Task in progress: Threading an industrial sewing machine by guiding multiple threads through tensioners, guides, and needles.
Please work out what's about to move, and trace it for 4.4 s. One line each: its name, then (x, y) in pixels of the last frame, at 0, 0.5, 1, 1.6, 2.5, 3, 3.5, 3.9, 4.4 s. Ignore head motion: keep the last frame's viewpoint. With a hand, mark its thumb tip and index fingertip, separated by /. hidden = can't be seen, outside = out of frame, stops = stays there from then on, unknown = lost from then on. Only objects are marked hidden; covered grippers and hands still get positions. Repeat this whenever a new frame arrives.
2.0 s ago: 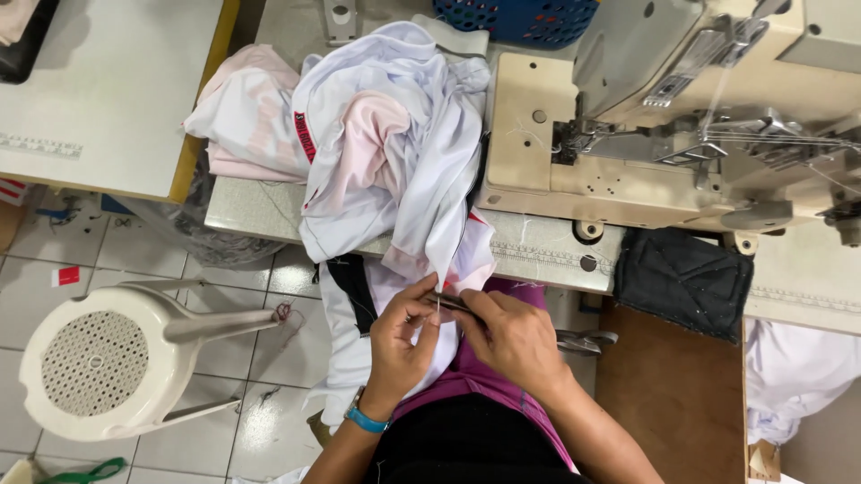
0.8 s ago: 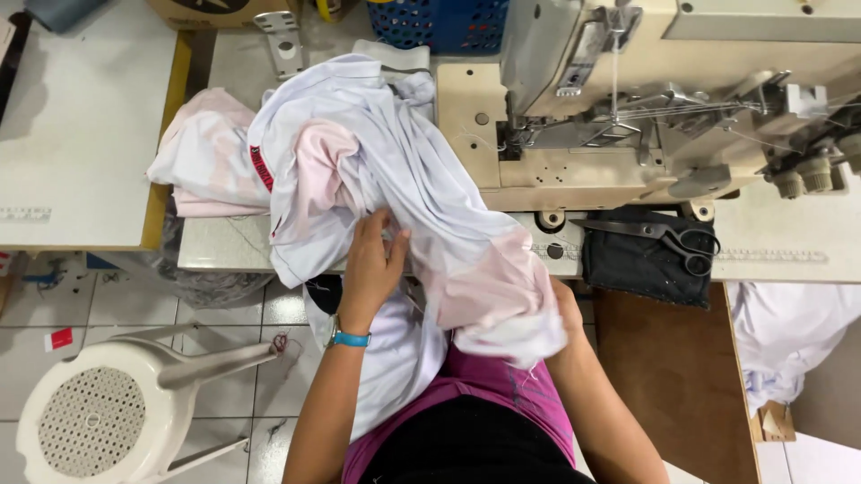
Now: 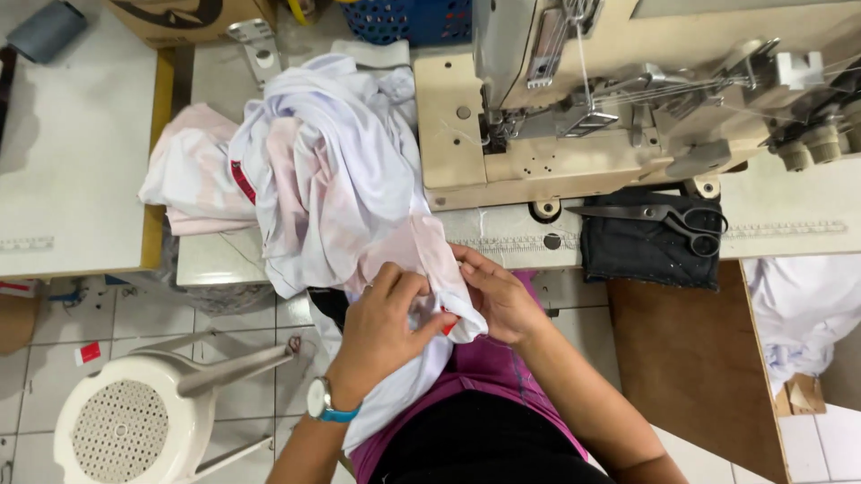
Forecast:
white and pink shirt with red trim: (347, 188) (356, 182) (349, 183) (347, 186) (342, 188) (346, 181) (348, 155) (345, 168) (347, 144)
left hand: (438, 306)/(422, 291) (454, 310)/(443, 308) (437, 306)/(439, 302) (424, 306)/(429, 309) (435, 328)/(444, 313) (422, 334)/(425, 321) (401, 185)/(403, 173) (479, 139)/(473, 125) (494, 111)/(492, 95)
right hand: (467, 267)/(441, 250) (459, 316)/(465, 299) (472, 334)/(477, 301) (514, 335)/(515, 347) (485, 331)/(487, 306) (494, 324)/(482, 309) (468, 270)/(437, 261) (500, 206)/(491, 209) (511, 172)/(504, 168)

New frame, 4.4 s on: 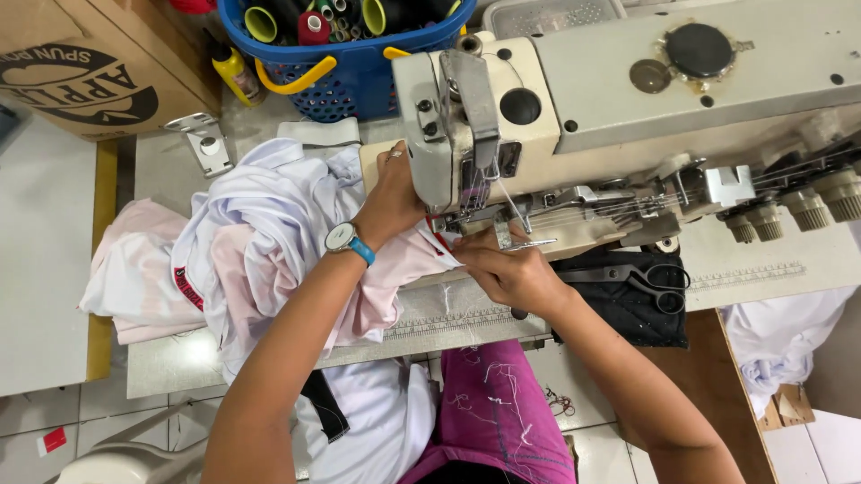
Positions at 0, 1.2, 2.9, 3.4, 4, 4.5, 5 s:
left hand: (442, 192)/(439, 176) (428, 201)/(435, 154) unknown
right hand: (461, 263)/(453, 261) (467, 267)/(459, 259) (467, 247)/(455, 240) (470, 248)/(453, 237) (491, 237)/(469, 223) (468, 271)/(453, 242) (454, 264)/(452, 231)

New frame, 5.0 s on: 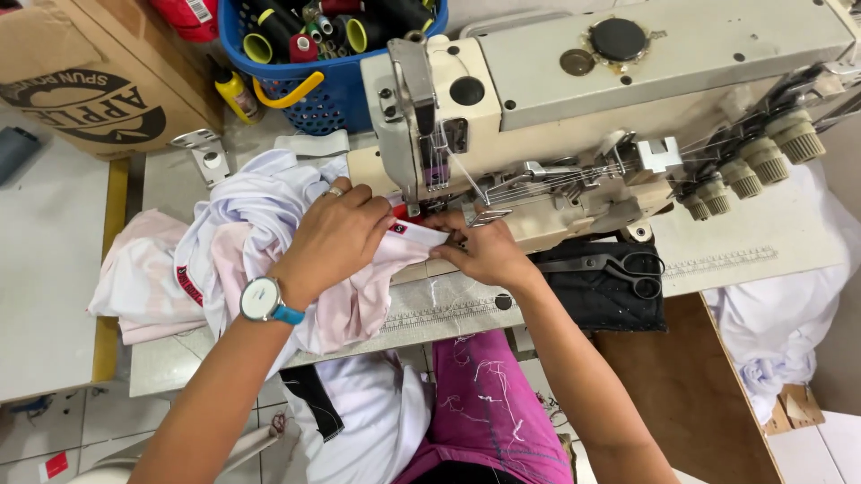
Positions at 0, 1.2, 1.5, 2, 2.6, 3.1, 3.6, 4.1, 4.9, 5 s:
left hand: (388, 219)/(382, 221) (427, 286)/(433, 258) (424, 274)/(425, 240) (420, 257)/(416, 219) (394, 266)/(392, 268) (378, 218)/(372, 218) (424, 272)/(416, 254) (420, 276)/(435, 263) (405, 219)/(402, 204) (402, 215)/(400, 194)
right hand: (432, 258)/(429, 227) (440, 271)/(438, 276) (438, 256)/(436, 259) (437, 249)/(439, 235) (430, 259)/(430, 241) (433, 256)/(434, 236) (431, 271)/(428, 268) (440, 280)/(437, 280) (438, 244)/(436, 230) (437, 246)/(432, 229)

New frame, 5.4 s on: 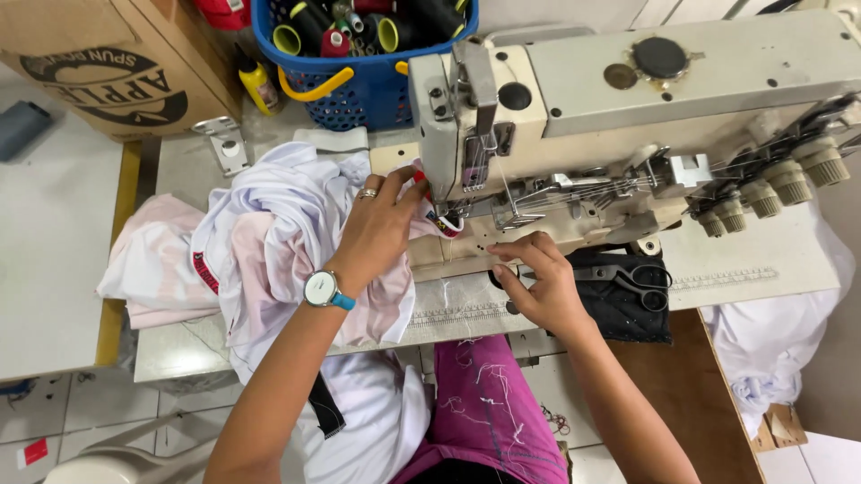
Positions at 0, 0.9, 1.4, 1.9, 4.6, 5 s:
white and pink shirt with red trim: (299, 253) (304, 246) (299, 244) (294, 249) (442, 227) (312, 266)
left hand: (408, 203)/(423, 189) (452, 259)/(458, 256) (440, 286)/(451, 258) (415, 236)/(420, 217) (462, 231)/(461, 227) (423, 261)/(425, 257)
right hand: (497, 265)/(491, 249) (465, 276)/(464, 276) (463, 270)/(460, 270) (461, 247)/(460, 238) (569, 283)/(577, 263) (581, 283)/(577, 266)

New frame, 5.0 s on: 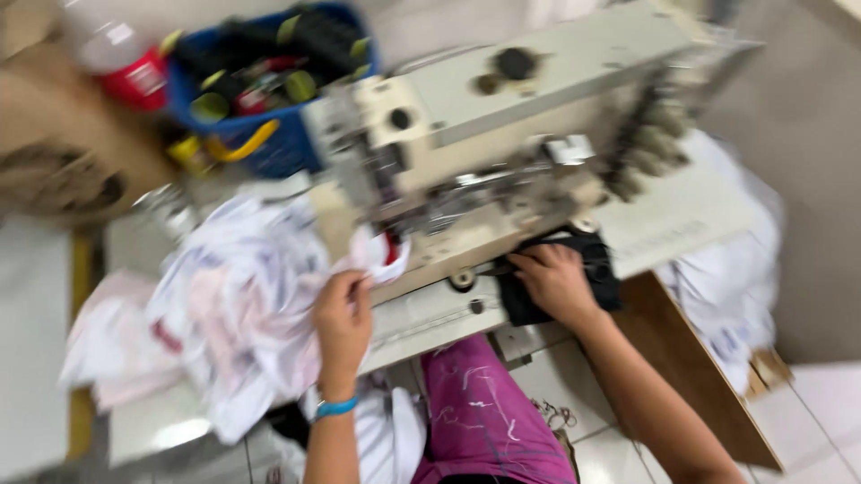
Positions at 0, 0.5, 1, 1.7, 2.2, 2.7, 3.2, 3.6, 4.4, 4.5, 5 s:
white and pink shirt with red trim: (249, 302) (212, 309) (209, 307) (214, 303) (219, 304) (222, 295) stops
dark metal scissors: (554, 258) (493, 276) (435, 301) (477, 293) (470, 295) (451, 270) (447, 270) (440, 274) (452, 271) stops
left hand: (363, 277)/(365, 273) (336, 292)/(342, 294) (336, 293)/(340, 298) (370, 265)/(348, 270) (319, 241)/(328, 233) (362, 266)/(334, 247) (349, 260)/(351, 260) (359, 266)/(363, 278) (369, 273)/(357, 251) (368, 273)/(356, 250) (378, 272)/(359, 247)
right hand: (520, 272)/(514, 257) (470, 284)/(468, 276) (385, 306)/(400, 289) (443, 305)/(456, 289) (432, 304)/(447, 291) (415, 271)/(431, 260) (411, 270)/(425, 258) (402, 279)/(416, 266) (416, 274)/(431, 262) (415, 276)/(429, 264) (407, 272)/(419, 263)

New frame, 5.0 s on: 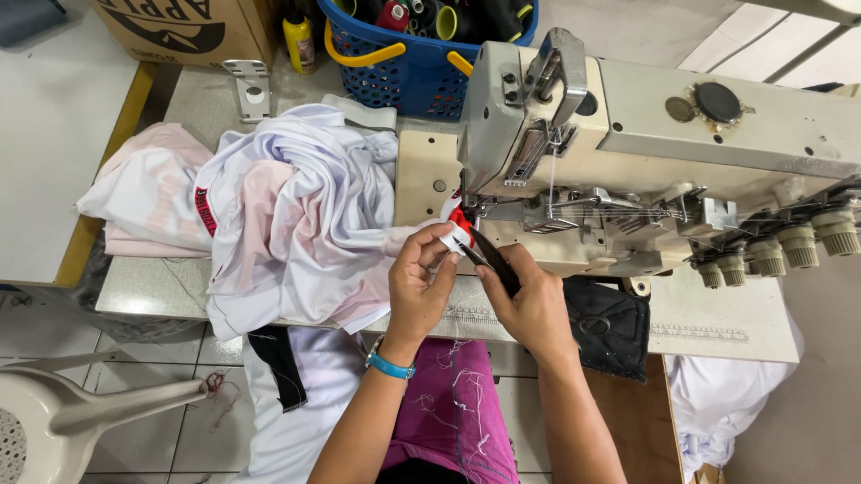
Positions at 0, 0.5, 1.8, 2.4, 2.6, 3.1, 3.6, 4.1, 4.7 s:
white and pink shirt with red trim: (303, 219) (296, 218) (311, 223) (319, 213) (319, 207) (322, 196) (314, 193) (306, 197) (316, 193)
dark metal scissors: (514, 285) (519, 300) (594, 300) stops
left hand: (455, 257)/(449, 226) (450, 250)/(449, 227) (447, 367)/(454, 334) (455, 281)/(456, 232) (479, 265)/(495, 233) (458, 261)/(464, 260) (447, 250)/(454, 244) (456, 251)/(456, 241) (468, 257)/(463, 262)
right hand: (481, 268)/(494, 264) (485, 288)/(490, 286) (454, 250)/(458, 242) (471, 259)/(475, 248) (468, 272)/(474, 262) (465, 293)/(467, 288) (462, 272)/(465, 265) (465, 251)/(469, 242) (481, 261)/(477, 264)

